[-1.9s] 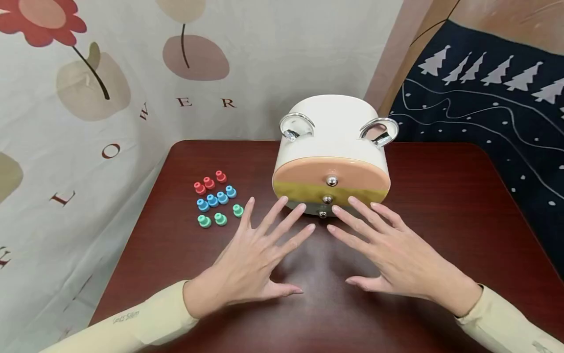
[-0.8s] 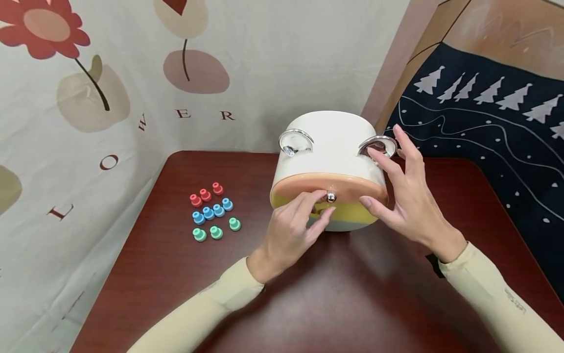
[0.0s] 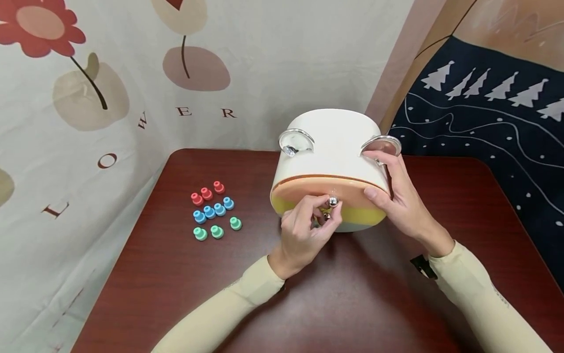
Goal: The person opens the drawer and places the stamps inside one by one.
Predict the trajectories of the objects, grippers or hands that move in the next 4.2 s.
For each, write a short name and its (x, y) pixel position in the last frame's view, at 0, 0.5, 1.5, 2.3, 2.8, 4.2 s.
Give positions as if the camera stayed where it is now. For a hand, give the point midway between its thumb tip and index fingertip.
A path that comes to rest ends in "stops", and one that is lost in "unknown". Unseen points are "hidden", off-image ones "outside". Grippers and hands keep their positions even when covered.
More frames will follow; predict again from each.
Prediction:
peach drawer: (330, 191) (330, 201) (332, 220) stops
green stamp: (236, 224) (236, 224) (236, 224) (236, 224) (236, 223) (285, 196)
left hand: (327, 203) (327, 223) (326, 260) (228, 226) (229, 221) (274, 199)
right hand: (359, 171) (361, 175) (365, 197) (364, 211) stops

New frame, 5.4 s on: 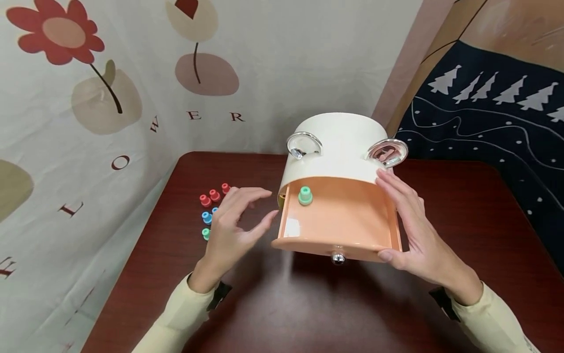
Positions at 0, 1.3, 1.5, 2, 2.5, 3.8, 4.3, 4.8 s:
green stamp: hidden (228, 234) (230, 233) (240, 225) (274, 201) (327, 198) stops
left hand: (266, 206) (218, 234) (221, 234) (230, 225) (261, 202) (312, 197) (276, 203) (238, 210)

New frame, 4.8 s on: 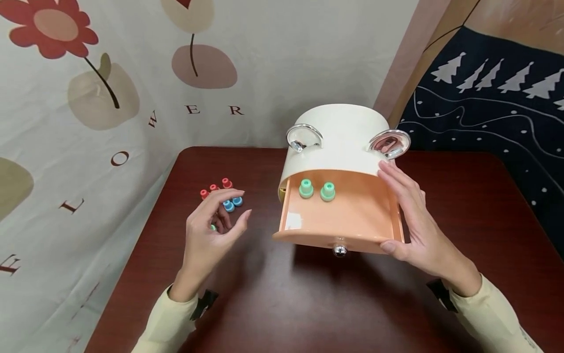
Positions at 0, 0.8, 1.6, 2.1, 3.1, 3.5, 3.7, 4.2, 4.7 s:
green stamp: (213, 227) (213, 227) (214, 232) (227, 235) (273, 197) (313, 186) (334, 187) (355, 191) (358, 194)
left hand: (238, 205) (205, 224) (202, 232) (213, 237) (252, 198) (292, 188) (313, 189) (337, 191) (343, 195)

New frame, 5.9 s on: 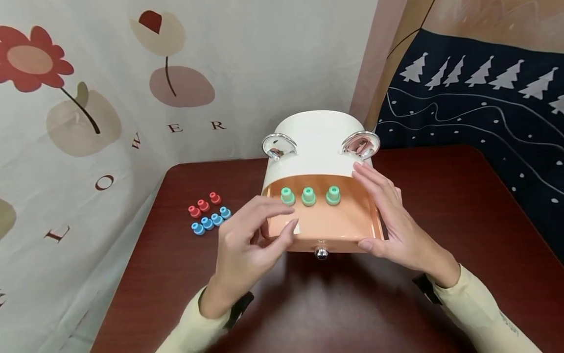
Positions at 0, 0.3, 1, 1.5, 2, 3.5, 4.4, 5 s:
peach drawer: (322, 218) (322, 218) (321, 210) (319, 199) (319, 187) stops
yellow drawer: hidden hidden hidden hidden (328, 212) (319, 211) (317, 219) (317, 229)
left hand: (287, 219) (295, 255) (312, 246) (313, 219) (309, 201) (314, 218) (310, 239) (310, 260)
right hand: (348, 207) (348, 206) (344, 205) (345, 193) (348, 187) (343, 191) (340, 206) (345, 212)

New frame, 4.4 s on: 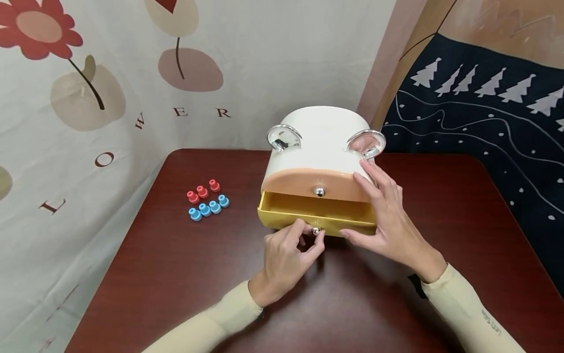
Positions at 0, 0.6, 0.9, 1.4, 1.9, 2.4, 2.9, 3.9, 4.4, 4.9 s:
yellow drawer: (316, 216) (316, 225) stops
blue stamp: (195, 214) (195, 214) (195, 214) (195, 214) (195, 214) (195, 214) (194, 213) (206, 222) (237, 210) (283, 212)
left hand: (308, 235) (307, 256) (309, 265) (309, 268) (222, 235) (183, 210) (184, 213) (193, 222) (222, 214) (271, 212)
right hand: (342, 204) (346, 210) stops

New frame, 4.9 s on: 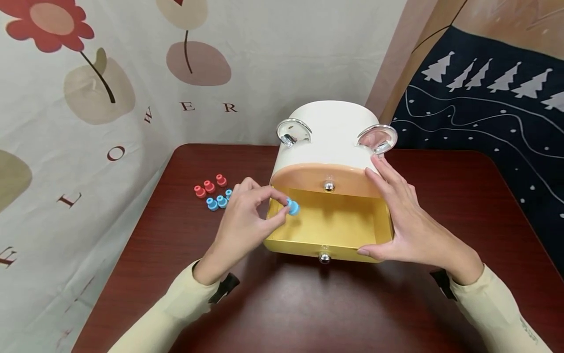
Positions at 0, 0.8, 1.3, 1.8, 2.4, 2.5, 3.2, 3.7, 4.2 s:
left hand: (280, 208) (291, 216) (279, 207) (237, 200) (211, 202) (208, 203) (201, 204) stops

